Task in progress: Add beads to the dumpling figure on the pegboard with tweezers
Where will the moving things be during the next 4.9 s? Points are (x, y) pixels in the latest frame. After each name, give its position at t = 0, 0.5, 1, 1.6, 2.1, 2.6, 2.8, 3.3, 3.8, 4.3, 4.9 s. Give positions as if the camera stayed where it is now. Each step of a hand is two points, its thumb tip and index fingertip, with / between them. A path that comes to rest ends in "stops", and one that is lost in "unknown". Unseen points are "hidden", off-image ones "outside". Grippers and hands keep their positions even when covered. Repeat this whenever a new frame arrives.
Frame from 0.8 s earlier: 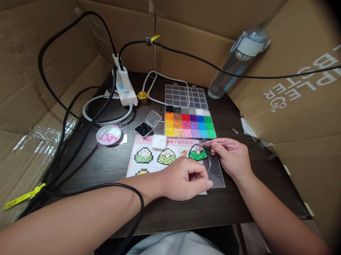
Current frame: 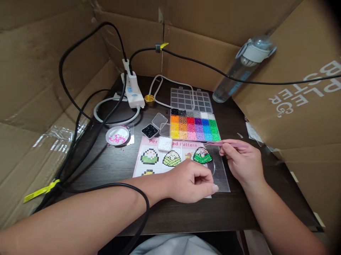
pink tweezers: (222, 144) (186, 141) (182, 143) (183, 142) (182, 142) (186, 141) (210, 138) (222, 148) stops
left hand: (218, 191)/(207, 194) (220, 202)/(206, 201) (221, 202)/(207, 200) (221, 202)/(208, 199) (221, 202)/(207, 200) (221, 202)/(208, 200) stops
right hand: (221, 144)/(221, 142) (182, 141)/(180, 139) (177, 145)/(175, 144) (178, 143)/(176, 143) (177, 143)/(175, 144) (181, 141)/(181, 142) (206, 136)/(205, 135) (216, 146)/(215, 146) (216, 147)/(216, 146) (215, 147)/(213, 146) (215, 147)/(213, 147)

